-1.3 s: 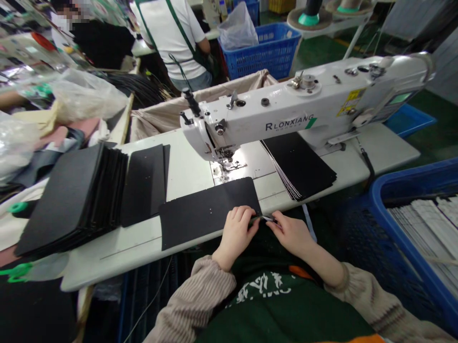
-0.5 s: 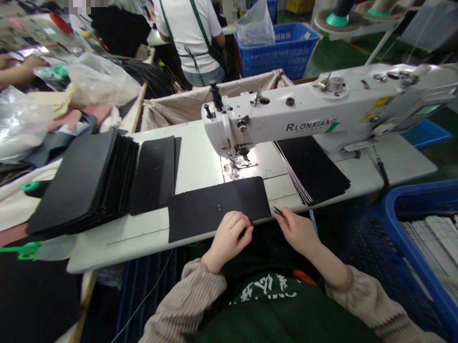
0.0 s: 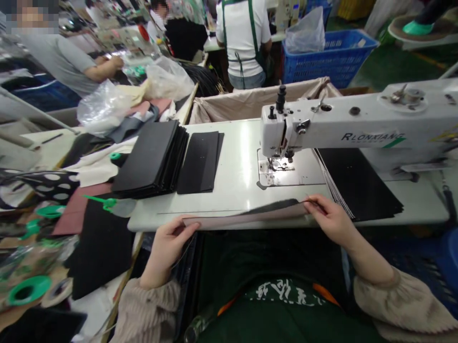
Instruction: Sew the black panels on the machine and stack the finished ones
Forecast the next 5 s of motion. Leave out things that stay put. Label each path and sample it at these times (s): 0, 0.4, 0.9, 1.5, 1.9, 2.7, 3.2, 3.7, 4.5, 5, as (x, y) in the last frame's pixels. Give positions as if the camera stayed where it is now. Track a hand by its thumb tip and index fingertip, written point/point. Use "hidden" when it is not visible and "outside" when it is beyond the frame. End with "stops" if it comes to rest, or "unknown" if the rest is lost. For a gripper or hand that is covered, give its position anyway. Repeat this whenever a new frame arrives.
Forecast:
black panel with beige back: (243, 215) (243, 225) (110, 123) (189, 132) stops
pink thread snips: (312, 202) (314, 190) (287, 202) (286, 197) hidden hidden (293, 196) stops
thin stack of black panels: (359, 185) (359, 185) (359, 185) (359, 185) (363, 182) (391, 173) stops
left hand: (199, 225)/(201, 218) (190, 210)/(193, 201) (120, 163)/(122, 155) (272, 188)/(273, 177) (340, 168)/(337, 168) (349, 175)/(344, 164) outside outside outside outside
right hand: (306, 207)/(301, 204) (303, 196)/(300, 194) (286, 204)/(284, 193) (294, 201)/(296, 189) (421, 214)/(414, 207) outside outside outside outside outside

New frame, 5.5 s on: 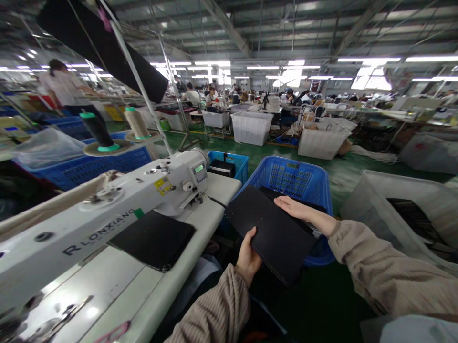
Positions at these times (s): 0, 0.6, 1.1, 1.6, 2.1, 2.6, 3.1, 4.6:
thick stack of black panels: (270, 232) (226, 248) (191, 285) (168, 248) (165, 244) (156, 245) (146, 245) (146, 245)
thick stack of black panels: hidden (275, 211) (275, 211) (275, 211) (275, 211) (275, 211) (283, 208) (196, 254)
left hand: (257, 229)/(264, 226) (209, 277)/(208, 259) (154, 302)/(164, 291) (124, 250)/(129, 247) (117, 236)/(121, 233) unknown
right hand: (274, 201)/(273, 207) (237, 248)/(228, 208) (180, 245)/(171, 243) (194, 242)/(185, 235) (194, 220)/(184, 225) (234, 213)/(232, 198) (286, 209)/(289, 195) (222, 239)/(218, 211)

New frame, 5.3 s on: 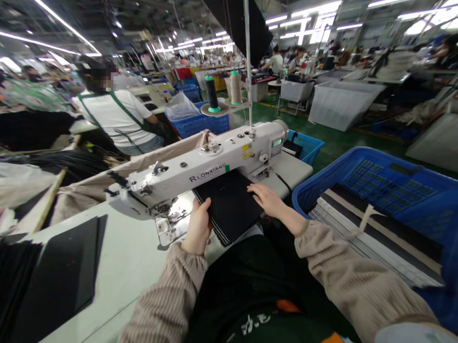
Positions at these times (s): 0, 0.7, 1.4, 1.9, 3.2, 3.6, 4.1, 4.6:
thick stack of black panels: (230, 204) (234, 189) (233, 193) stops
black panel with beige back: hidden hidden hidden (185, 270) (160, 283) (164, 277) stops
left hand: (213, 199)/(208, 191) (221, 184)/(209, 178) (204, 234)/(207, 226) (174, 248)/(190, 239) (166, 257)/(166, 239) (169, 253)/(167, 234) stops
right hand: (255, 196)/(247, 192) (264, 191)/(259, 180) (243, 213)/(231, 205) outside (185, 237)/(175, 230) stops

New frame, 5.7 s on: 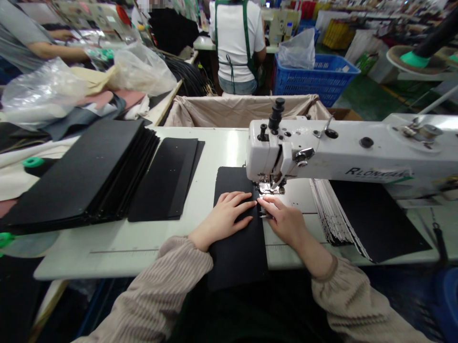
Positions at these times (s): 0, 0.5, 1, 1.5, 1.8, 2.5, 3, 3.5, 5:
pink thread snips: (266, 215) (267, 216) (267, 216) (264, 214) (264, 215) (265, 214) (265, 214) (265, 214) (317, 260)
black panel with beige back: (238, 227) (238, 205) (237, 187) (236, 174) (235, 166) (236, 161) (235, 160) (234, 160) (226, 247)
left hand: (250, 218)/(258, 204) (250, 215)/(259, 205) (251, 216)/(259, 205) (250, 214)/(256, 202) (251, 209)/(254, 195) (251, 206)/(254, 187) (249, 202)/(255, 187) (249, 202)/(255, 187) (229, 266)/(229, 260)
right hand: (271, 215)/(259, 199) (271, 214)/(259, 200) (271, 215)/(260, 200) (270, 215)/(260, 200) (271, 214)/(260, 200) (272, 216)/(260, 200) (271, 215)/(260, 200) (272, 215)/(261, 200) (311, 265)/(308, 255)

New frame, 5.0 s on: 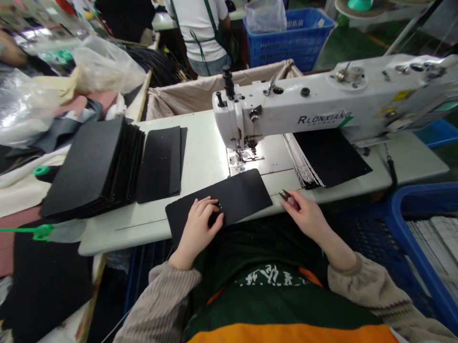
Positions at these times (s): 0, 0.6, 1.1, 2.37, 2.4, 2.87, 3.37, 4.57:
pink thread snips: (290, 200) (279, 211) (277, 207) (277, 179) (277, 179) (274, 182) hidden (243, 256)
black panel with beige back: (218, 205) (221, 206) (221, 206) (210, 231) (210, 231) (209, 231) hidden (78, 166)
left hand: (223, 217)/(222, 214) (268, 208)/(268, 210) (269, 211)/(268, 213) (149, 228)/(153, 217) (149, 228)/(154, 217) (154, 226)/(158, 219) unknown
right hand: (284, 203)/(284, 199) (280, 216)/(284, 216) (280, 208)/(283, 211) (263, 185)/(265, 187) (263, 185)/(266, 187) (260, 187)/(263, 188) (251, 207)/(245, 202) (239, 259)/(233, 251)

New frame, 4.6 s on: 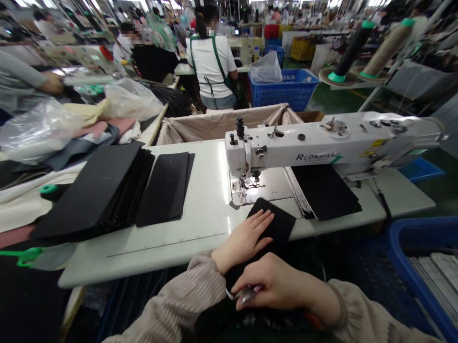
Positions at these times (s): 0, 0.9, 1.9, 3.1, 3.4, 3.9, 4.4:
pink thread snips: (247, 293) (249, 206) stops
black panel with beige back: (261, 243) (235, 229) (234, 228) (230, 214) (229, 204) (226, 189) (223, 179)
left hand: (267, 239)/(273, 217) (240, 208)/(242, 193) (240, 207)/(243, 192) (236, 204)/(243, 196) stops
right hand: (243, 297)/(236, 287) (253, 205)/(245, 194) stops

